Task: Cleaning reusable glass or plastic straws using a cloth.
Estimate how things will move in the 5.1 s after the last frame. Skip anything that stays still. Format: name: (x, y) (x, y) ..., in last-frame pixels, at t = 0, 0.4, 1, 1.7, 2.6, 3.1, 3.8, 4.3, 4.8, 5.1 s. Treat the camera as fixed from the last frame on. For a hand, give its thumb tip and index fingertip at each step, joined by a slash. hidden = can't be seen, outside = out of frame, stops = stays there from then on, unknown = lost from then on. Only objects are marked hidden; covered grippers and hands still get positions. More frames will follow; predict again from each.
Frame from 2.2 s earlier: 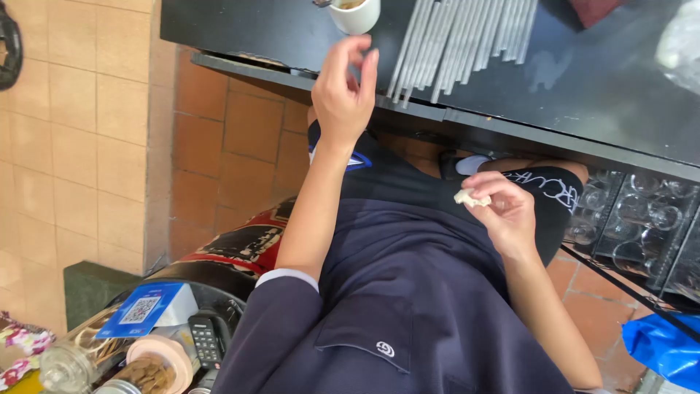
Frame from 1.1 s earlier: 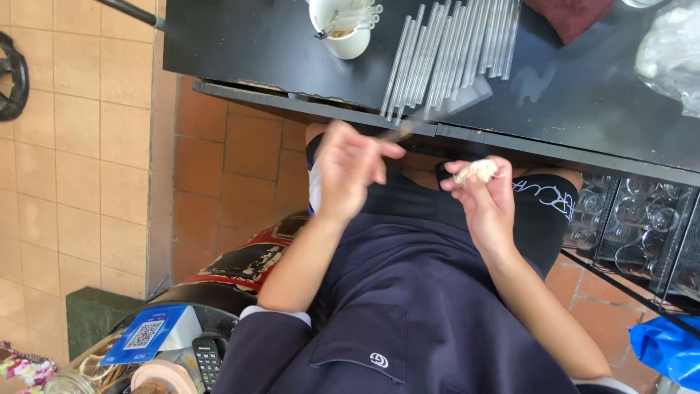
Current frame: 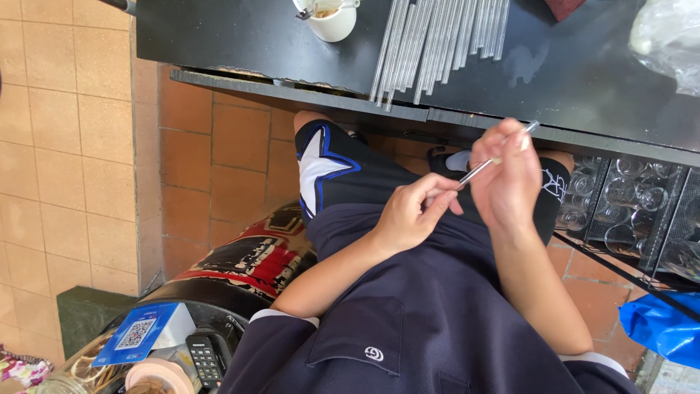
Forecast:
small cream cloth: (518, 143) (592, 119) (481, 169) (559, 142) (451, 169) (444, 179) (450, 171) (446, 175) (445, 184) (446, 187)
clear glass straw: (482, 167) (487, 169) (487, 159) (497, 183) (418, 162) (404, 149) (393, 143) (415, 152) (424, 151) (425, 143)
left hand: (453, 195)/(457, 188) (449, 201)/(456, 193) (451, 192)/(456, 187) (461, 207)/(465, 201) (441, 180)/(438, 175) (434, 172)/(428, 165) (421, 166)/(425, 169) (426, 169)/(433, 169) (430, 169)/(433, 179) (432, 164)/(435, 171)
right hand: (525, 133)/(502, 131) (630, 111)/(595, 93) (521, 154)/(471, 116) (609, 142)/(546, 171) (457, 167)/(443, 148) (458, 174)/(445, 164) (480, 165)/(474, 163) (476, 170)/(475, 170) (456, 174)/(461, 174) (470, 170)/(469, 176)

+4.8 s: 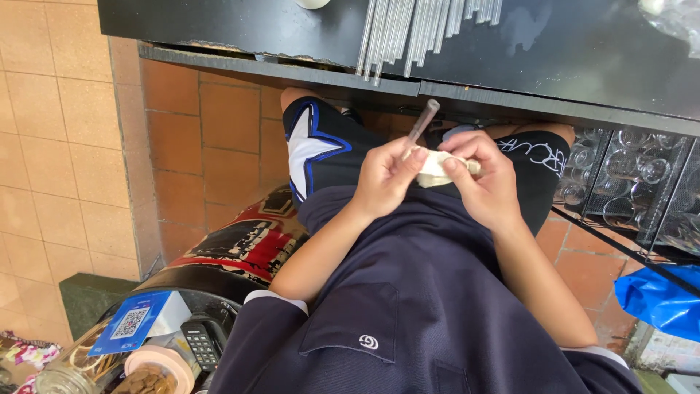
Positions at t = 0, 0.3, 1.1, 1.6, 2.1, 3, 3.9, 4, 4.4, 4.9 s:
small cream cloth: (440, 167) (440, 171) (481, 149) (516, 131) (535, 127) (466, 152) (528, 147) (547, 138) (576, 140) (499, 160)
clear glass straw: (416, 134) (417, 125) (473, 146) (486, 158) (491, 162) (486, 142) (495, 171) (497, 176) (484, 149) (501, 157)
left hand: (422, 153)/(426, 163) (425, 147)/(429, 154) (449, 182)/(454, 191) (459, 187)/(453, 187) (464, 187)/(454, 193) (452, 183)/(457, 173) (468, 199)/(453, 201) (469, 204)/(451, 206) (449, 184)/(443, 192) (469, 196)/(457, 191)
right hand: (451, 157)/(456, 157) (465, 152)/(464, 158) (483, 157)/(476, 131) (511, 120)/(499, 133) (553, 107)/(537, 121) (467, 152)/(431, 153) (611, 118)/(552, 143) (628, 115)/(566, 140) (651, 107)/(583, 116) (529, 140)/(511, 107)

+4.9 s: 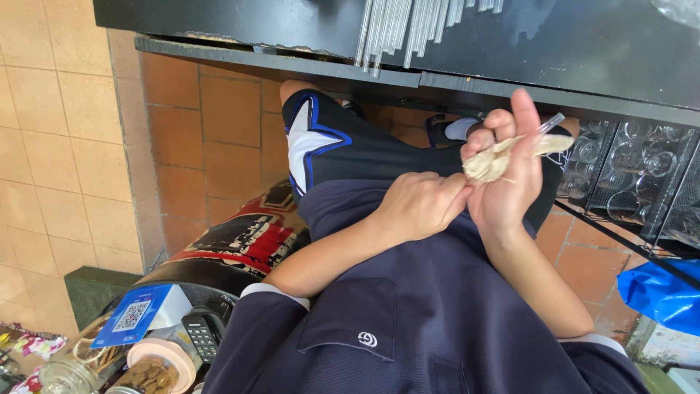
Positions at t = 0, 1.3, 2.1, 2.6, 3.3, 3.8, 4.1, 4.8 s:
small cream cloth: (503, 156) (559, 140) (544, 146) (506, 150) (518, 132) (429, 176) (420, 183) (420, 179)
clear glass straw: (505, 153) (503, 149) (500, 149) (500, 142) (510, 141) (418, 163) (394, 153) (401, 159)
left hand: (471, 193)/(460, 188) (465, 185)/(458, 191) (463, 184)/(455, 188) (461, 176)/(461, 173) (443, 169)/(428, 175) (419, 141)/(408, 155) (381, 114)/(368, 137) (393, 130)/(380, 147)
right hand: (534, 136)/(516, 101) (627, 121)/(598, 73) (624, 128)/(600, 76) (576, 138)/(489, 103) (501, 139)/(492, 137) (425, 179)/(419, 197) (419, 187)/(416, 205) (421, 184)/(415, 197)

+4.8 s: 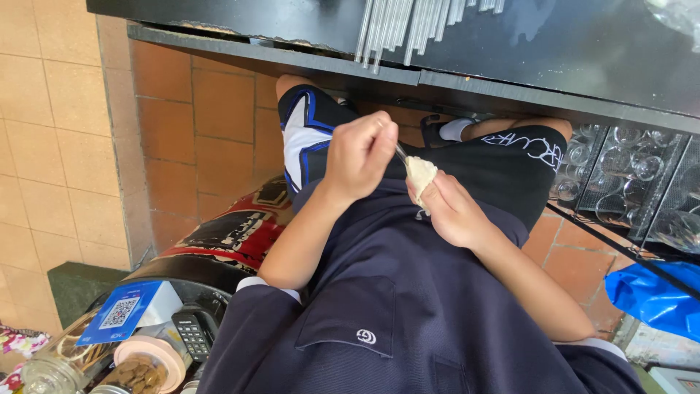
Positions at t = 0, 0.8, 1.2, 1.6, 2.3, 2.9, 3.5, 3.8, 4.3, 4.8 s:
small cream cloth: (420, 176) (413, 185) (441, 169) (437, 170) (441, 175) (445, 169) (442, 172) (447, 165) (456, 143) (474, 131)
clear glass straw: (402, 155) (404, 165) (298, 55) (318, 21) (366, 7) stops
clear glass straw: hidden hidden hidden hidden hidden hidden hidden hidden (377, 107) (467, 109)
left hand: (395, 125)/(381, 142) (406, 151)/(386, 164) (249, 64)/(267, 78) (308, 49)/(304, 36) (355, 32)/(344, 13) outside outside outside (356, 169)/(389, 144) (448, 175)/(459, 167)
right hand: (421, 181)/(414, 194) (413, 180)/(405, 188) (436, 173)/(430, 189) (436, 175)/(428, 186) (436, 177)/(421, 183) (446, 174)/(435, 161) (444, 177)/(434, 163) (449, 167)/(440, 156) (457, 159)/(456, 143) (476, 134)/(467, 127)

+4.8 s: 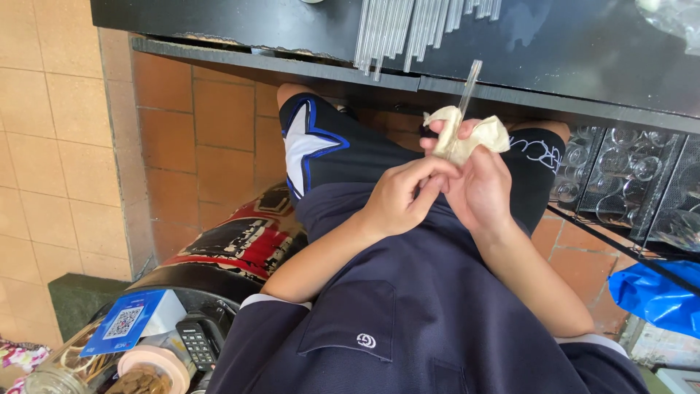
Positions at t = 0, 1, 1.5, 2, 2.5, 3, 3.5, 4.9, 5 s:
small cream cloth: (468, 136) (477, 137) (542, 114) (538, 118) (500, 137) (528, 121) (514, 119) (431, 174) (426, 177)
clear glass straw: (460, 115) (475, 130) (487, 153) (485, 152) (488, 134) (488, 141) (475, 147) (416, 181) (416, 177)
left hand: (444, 180)/(454, 171) (448, 178)/(442, 159) (458, 186)/(451, 188) (455, 185)/(441, 193) (453, 180)/(445, 184) (457, 182)/(442, 188) (449, 184)/(436, 190) (416, 132)/(434, 122) (415, 139)/(427, 135)
right hand: (470, 139)/(461, 132) (481, 126)/(451, 121) (555, 102)/(514, 111) (553, 105)/(514, 74) (505, 128)/(489, 94) (536, 109)/(491, 90) (521, 108)/(483, 89) (425, 174)/(398, 181) (418, 175)/(395, 194)

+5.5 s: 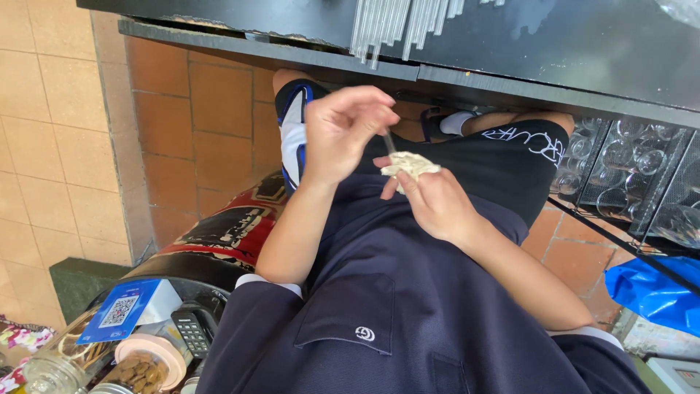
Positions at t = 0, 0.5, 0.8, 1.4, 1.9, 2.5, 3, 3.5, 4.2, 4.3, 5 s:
small cream cloth: (410, 167) (405, 173) (435, 152) (487, 143) (470, 142) (507, 141) (552, 120) (497, 127) (532, 126) (524, 129) (478, 147)
clear glass straw: (389, 144) (361, 133) (372, 128) (479, 128) (503, 134) (507, 142) (499, 145) (501, 126) (339, 6) (338, 6) outside
left hand: (385, 109)/(387, 100) (319, 83)/(324, 75) (297, 90)/(300, 95) (434, 153)/(410, 151) (449, 165)/(434, 161) (464, 178)/(461, 166) (454, 168)/(455, 162) (451, 166)/(451, 162) (341, 51)/(330, 71) (344, 48)/(326, 70) outside
right hand: (399, 169)/(385, 182) (397, 177)/(386, 195) (419, 156)/(414, 147) (490, 145)/(490, 128) (461, 143)/(455, 120) (539, 122)/(506, 130) (588, 108)/(547, 113) (514, 116)/(485, 122) (560, 110)/(522, 113) (549, 114)/(514, 118) (501, 124)/(476, 132)

